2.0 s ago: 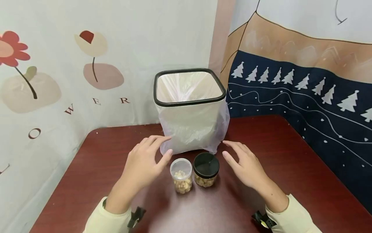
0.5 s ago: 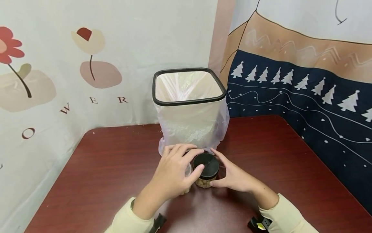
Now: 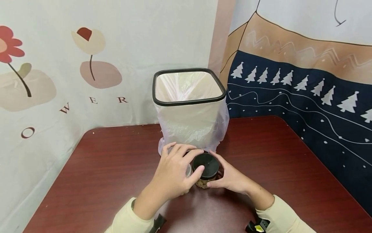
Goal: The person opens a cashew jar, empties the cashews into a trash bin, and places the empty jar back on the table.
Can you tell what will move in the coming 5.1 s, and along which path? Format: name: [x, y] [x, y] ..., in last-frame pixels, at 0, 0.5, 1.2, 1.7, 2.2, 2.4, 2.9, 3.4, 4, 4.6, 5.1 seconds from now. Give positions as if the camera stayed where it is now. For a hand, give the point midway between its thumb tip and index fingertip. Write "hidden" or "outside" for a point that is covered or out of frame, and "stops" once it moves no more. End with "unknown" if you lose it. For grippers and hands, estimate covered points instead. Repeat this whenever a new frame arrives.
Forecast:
wide clear plastic cashew jar: [205, 179] [206, 180] [207, 180] [208, 178] [210, 177] [212, 179] [215, 181] [217, 185] [217, 194] [217, 195] [216, 191]
black screw-on jar lid: [206, 165] [206, 166] [207, 167] [208, 164] [209, 162] [210, 164] [207, 170] [207, 175] [207, 183] stops
left hand: [198, 160] [200, 162] [199, 161] [200, 161] [206, 164] [208, 165] [212, 172] [214, 177] [216, 187] stops
right hand: [203, 167] [200, 171] [202, 172] [203, 169] [205, 168] [205, 169] [204, 174] [204, 176] [205, 184] [204, 188] [201, 192]

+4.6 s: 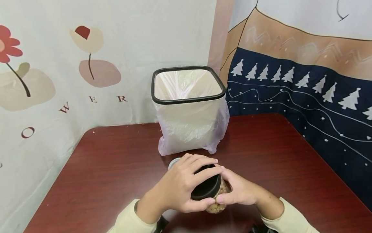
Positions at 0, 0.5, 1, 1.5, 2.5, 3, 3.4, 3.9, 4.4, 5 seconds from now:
wide clear plastic cashew jar: [216, 194] [215, 190] [213, 189] [212, 187] [211, 186] [211, 186] [213, 189] [213, 191] [211, 191] [211, 192]
left hand: [214, 185] [215, 187] [216, 187] [214, 185] [213, 183] [213, 183] [214, 187] [216, 190] [213, 191] [214, 194]
right hand: [204, 187] [200, 191] [197, 190] [196, 187] [197, 185] [196, 185] [197, 191] stops

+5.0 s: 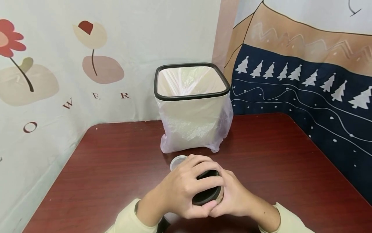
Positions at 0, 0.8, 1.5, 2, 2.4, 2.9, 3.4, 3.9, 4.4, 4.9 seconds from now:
left hand: [216, 193] [215, 188] [214, 185] [218, 186] [219, 190] [218, 189] [216, 187] [215, 185] [217, 186] [219, 192]
right hand: [198, 190] [199, 184] [198, 182] [199, 183] [199, 188] [199, 187] [197, 183] [196, 181] [197, 183] [198, 189]

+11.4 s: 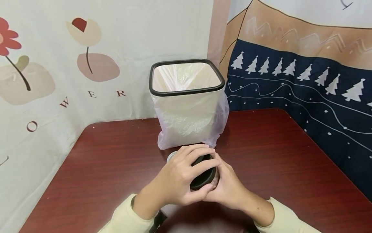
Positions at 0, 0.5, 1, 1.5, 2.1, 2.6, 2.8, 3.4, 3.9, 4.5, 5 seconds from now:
black screw-on jar lid: [202, 172] [201, 175] [201, 177] [200, 175] [201, 171] [200, 172] [200, 172] [201, 170] [201, 170] [199, 169] [196, 165]
left hand: [211, 173] [210, 179] [211, 180] [210, 178] [210, 174] [209, 176] [209, 176] [210, 173] [208, 174] [208, 171] [206, 165]

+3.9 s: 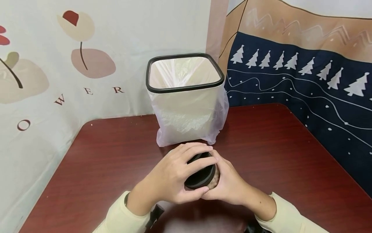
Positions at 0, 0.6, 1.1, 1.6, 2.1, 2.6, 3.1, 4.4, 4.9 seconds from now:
wide clear plastic cashew jar: [208, 175] [207, 174] [207, 171] [205, 169] [203, 166] [202, 165] [202, 165] [203, 161] [204, 161]
black screw-on jar lid: [200, 170] [199, 169] [195, 165] [191, 163] [184, 160] [175, 154] [165, 145] [145, 142] [144, 144]
left hand: [208, 174] [208, 171] [205, 165] [200, 162] [188, 159] [175, 154] [163, 139] [142, 137] [141, 138]
right hand: [194, 171] [194, 170] [192, 168] [191, 168] [192, 167] [192, 167] [192, 167] [194, 163] [194, 163]

